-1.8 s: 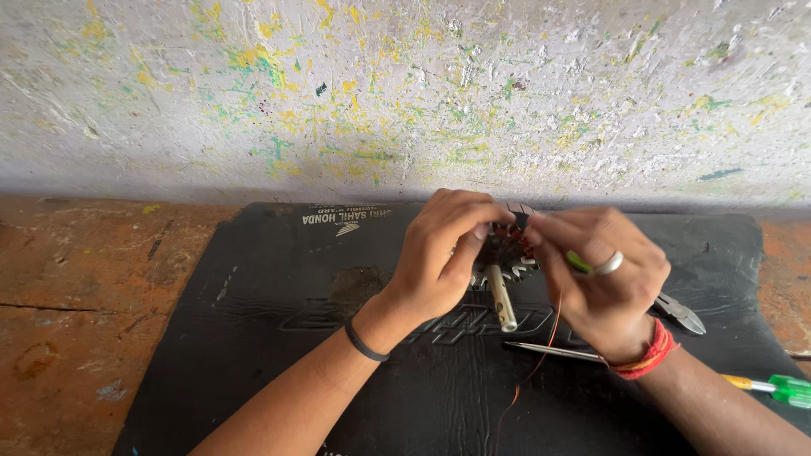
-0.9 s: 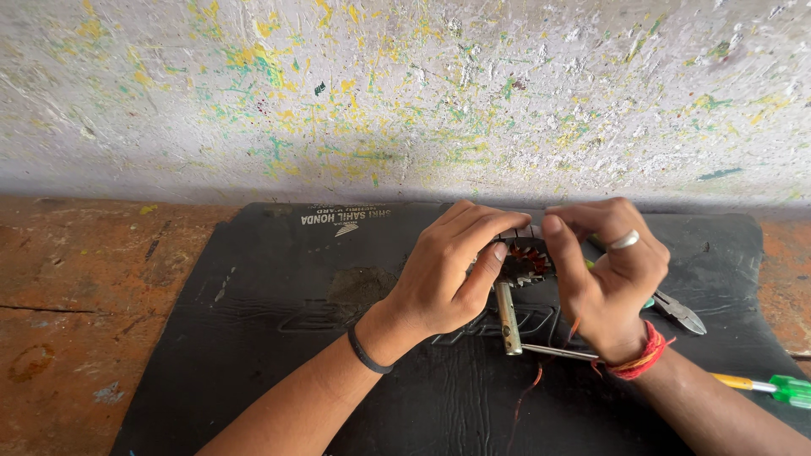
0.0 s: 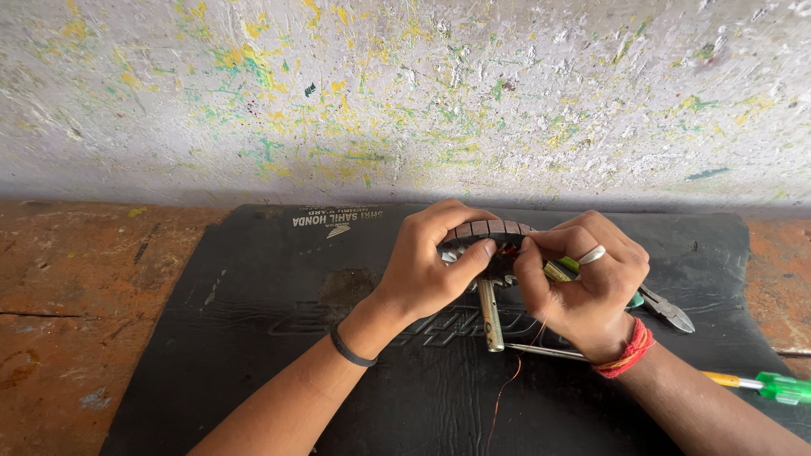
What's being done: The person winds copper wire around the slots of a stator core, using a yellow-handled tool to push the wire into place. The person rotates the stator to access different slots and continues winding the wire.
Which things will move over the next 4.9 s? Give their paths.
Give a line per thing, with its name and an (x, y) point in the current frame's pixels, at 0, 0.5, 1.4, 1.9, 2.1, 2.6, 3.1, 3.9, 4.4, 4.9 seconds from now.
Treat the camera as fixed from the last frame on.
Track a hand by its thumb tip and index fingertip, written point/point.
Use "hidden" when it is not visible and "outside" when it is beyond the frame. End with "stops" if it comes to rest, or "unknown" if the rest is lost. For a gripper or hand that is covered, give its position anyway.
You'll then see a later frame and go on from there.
round metal stator with shaft: (487, 252) (485, 251) (478, 242) (475, 244) (470, 246) (466, 240) (475, 241) (486, 249) (477, 245) (476, 247)
small yellow-handled screwdriver: (560, 275) (560, 275) (560, 275) (560, 275) (556, 275) (551, 276) (592, 208) (575, 228) (542, 259) (579, 215)
thin copper wire: (536, 337) (519, 351) (493, 396) (441, 313) (474, 354) stops
left hand: (489, 248)/(493, 224) (469, 238)/(483, 226) (476, 222)/(469, 193) (472, 224)/(472, 194) (458, 223)/(460, 202) (442, 213)/(456, 190) (463, 214)/(472, 195) (488, 236)/(492, 213) (482, 230)/(480, 213) (473, 222)/(471, 190)
right hand: (533, 239)/(541, 247) (501, 260)/(508, 260) (471, 313)/(479, 314) outside/(451, 433) (556, 279)/(540, 276) (555, 276)/(555, 264) (595, 209)/(626, 185) (546, 229)/(542, 217) (514, 250)/(518, 235) (551, 213)/(541, 212)

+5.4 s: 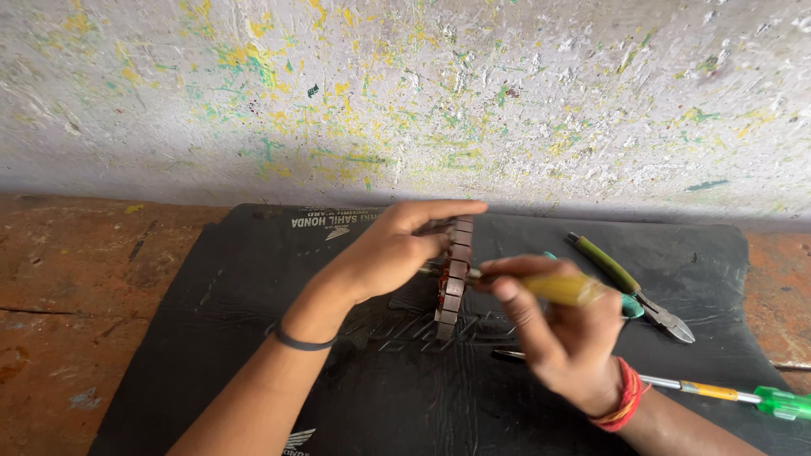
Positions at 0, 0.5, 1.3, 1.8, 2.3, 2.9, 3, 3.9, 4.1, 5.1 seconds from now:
round metal stator with shaft: (454, 274) (461, 278) (460, 278) (445, 266) (455, 276) (461, 268) (459, 264) (468, 241) (464, 239) (475, 245)
small yellow-handled screwdriver: (541, 286) (572, 243) (568, 248) (534, 248) hidden hidden hidden (557, 286) stops
thin copper wire: (470, 358) (470, 358) (470, 358) (470, 358) (470, 358) (470, 358) (470, 358) (470, 358) (470, 358) (506, 335)
left hand: (445, 242)/(487, 208) (456, 253)/(506, 219) (450, 245)/(500, 223) (432, 221)/(477, 200) (441, 238)/(487, 213) (452, 214)/(452, 210) (443, 223)/(437, 204) (456, 215)/(465, 185) (447, 212)/(457, 188) (460, 227)/(482, 239)
right hand: (509, 276)/(500, 266) (534, 248)/(530, 234) (539, 240)/(523, 243) (525, 259)/(538, 255) (477, 272)/(488, 222) (437, 329)/(482, 271) (450, 316)/(485, 266) (517, 237)/(517, 214) (520, 245)/(517, 221) (498, 305)/(493, 294)

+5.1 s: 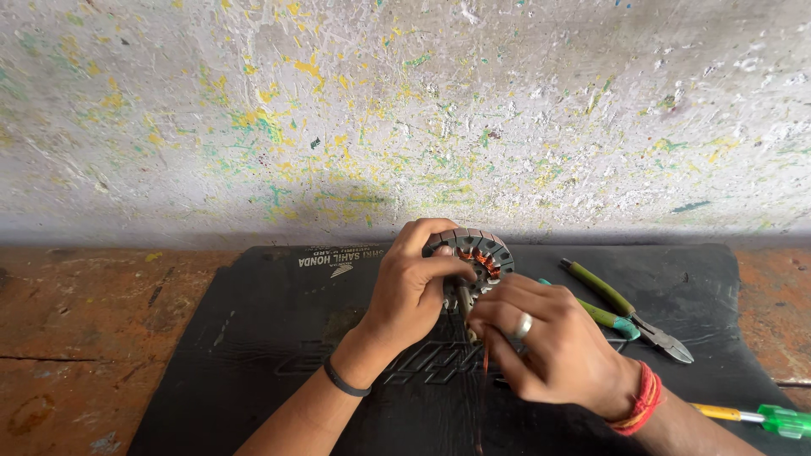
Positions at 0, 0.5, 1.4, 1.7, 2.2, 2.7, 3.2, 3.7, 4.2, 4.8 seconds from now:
round metal stator with shaft: (464, 274) (479, 274) (476, 277) (475, 278) (464, 273) (466, 273) (465, 273) (468, 267) (478, 275) (483, 279)
thin copper wire: (485, 357) (547, 348) (523, 355) (508, 370) (491, 388) (459, 416) (427, 389) (463, 363) (503, 351) (530, 340)
left hand: (449, 257)/(470, 267) (461, 279)/(476, 287) (472, 268)/(476, 245) (470, 274)/(475, 248) (457, 271)/(462, 247) (463, 272)/(456, 204) (462, 272)/(465, 222) (452, 271)/(480, 265) (476, 276)/(481, 260) (478, 282)/(497, 246)
right hand: (488, 330)/(481, 319) (509, 265)/(510, 251) (516, 266)/(522, 262) (498, 282)/(502, 275) (481, 315)/(484, 311) (451, 402)/(449, 399) (476, 395)/(460, 383) (475, 323)/(475, 312) (507, 262)/(517, 255) (522, 252)/(525, 246)

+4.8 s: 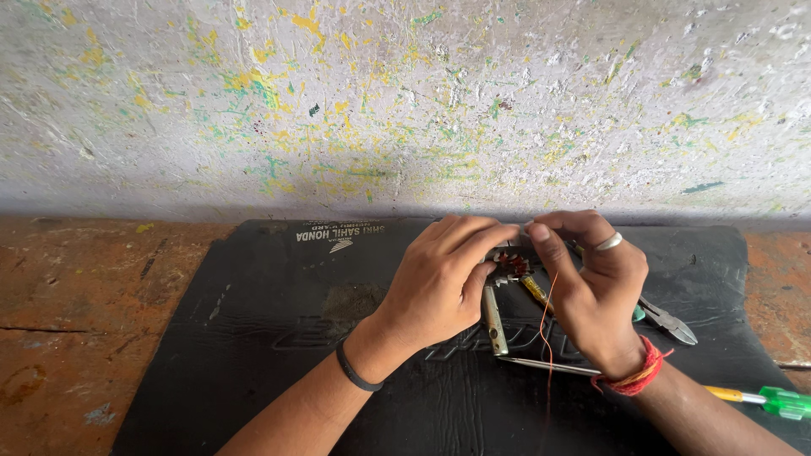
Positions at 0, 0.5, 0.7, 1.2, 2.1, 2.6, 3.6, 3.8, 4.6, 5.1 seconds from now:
round metal stator with shaft: (495, 262) (477, 251) (481, 254) (474, 253) (479, 248) (478, 248) (497, 264) (496, 265) (486, 260) (483, 257)
thin copper wire: (542, 327) (508, 329) (512, 331) (504, 362) (465, 321) (475, 362) (573, 344) (570, 344) (547, 339) (549, 345)
left hand: (489, 265)/(513, 227) (468, 247)/(479, 205) (470, 255)/(489, 218) (470, 255)/(476, 224) (470, 240)/(474, 192) (466, 245)/(496, 228) (493, 266)/(527, 234) (486, 269)/(515, 229) (501, 252)/(492, 227) (475, 248)/(481, 225)
right hand: (537, 235)/(541, 228) (515, 250)/(522, 239) (508, 251)/(514, 237) (495, 274)/(494, 262) (467, 451)/(448, 429) (494, 278)/(493, 267) (543, 225)/(546, 213) (537, 227)/(542, 215) (517, 248)/(523, 236) (515, 252)/(518, 237)

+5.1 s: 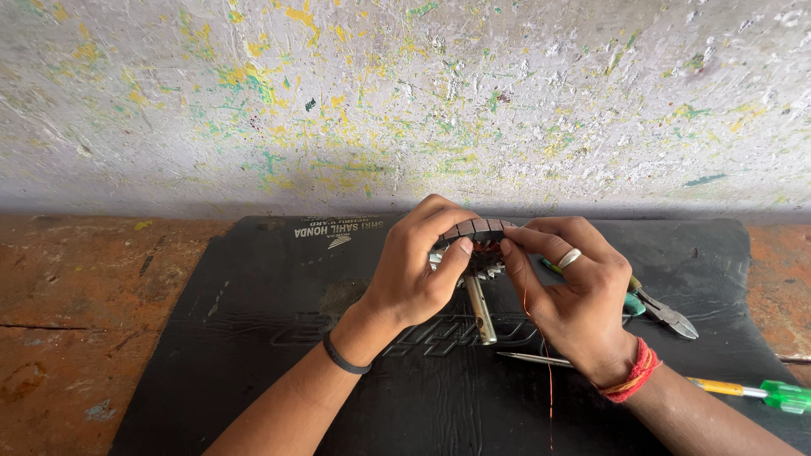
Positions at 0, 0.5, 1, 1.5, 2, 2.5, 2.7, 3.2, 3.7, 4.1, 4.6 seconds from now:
round metal stator with shaft: (476, 251) (472, 250) (466, 244) (456, 240) (454, 242) (470, 244) (472, 247) (472, 245) (461, 245) (452, 250) (436, 266)
small yellow-handled screwdriver: (539, 291) (539, 291) (539, 291) (539, 291) (522, 286) (560, 242) (561, 237) (548, 258) (571, 216) (552, 257) (546, 215)
thin copper wire: (542, 338) (536, 357) (515, 403) (453, 336) stops
left hand: (468, 241)/(474, 219) (471, 248)/(474, 219) (467, 229)/(466, 198) (451, 222)/(450, 196) (442, 222)/(448, 199) (474, 245)/(472, 213) (481, 246)/(479, 214) (484, 243)/(483, 213) (463, 232)/(461, 202) (453, 227)/(446, 181) (433, 218)/(462, 210)
right hand: (508, 245)/(512, 230) (496, 259)/(495, 242) (475, 318)/(470, 313) (505, 403)/(471, 399) (519, 288)/(530, 281) (527, 246)/(544, 228) (524, 239)/(541, 229) (508, 252)/(524, 239) (539, 213)/(541, 206) (519, 249)/(522, 245) (505, 220)/(499, 219)

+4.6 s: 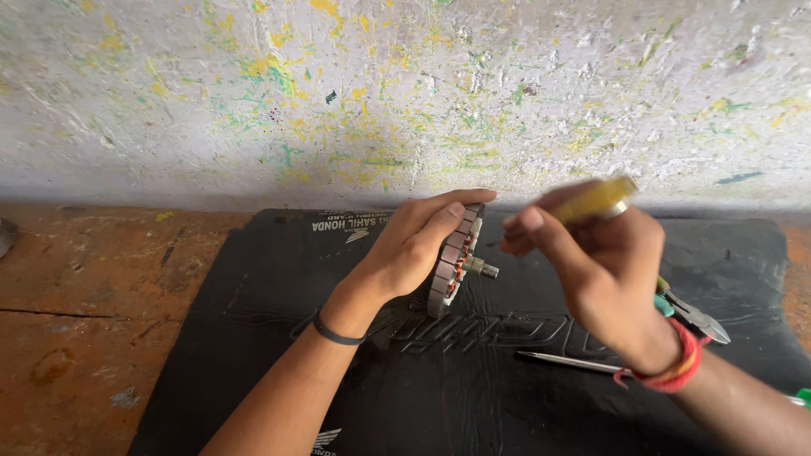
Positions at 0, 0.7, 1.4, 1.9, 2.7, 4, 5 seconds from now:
round metal stator with shaft: (456, 260) (446, 257) (456, 255) (472, 254) (488, 230) (501, 239) (500, 241)
small yellow-handled screwdriver: (574, 209) (525, 200) (572, 161) hidden hidden (566, 278) hidden
thin copper wire: (474, 330) (474, 330) (474, 330) (474, 330) (474, 330) (514, 312) (544, 300)
left hand: (454, 211)/(484, 203) (447, 197)/(481, 199) (451, 199)/(476, 205) (480, 207)/(439, 213) (458, 204)/(468, 175) (506, 236)/(509, 208) (501, 241)/(495, 215)
right hand: (531, 213)/(525, 213) (484, 203)/(489, 205) (527, 172)/(533, 191) (508, 246)/(496, 225) (511, 237)/(488, 210) (522, 193)/(524, 185) (530, 228)/(541, 227)

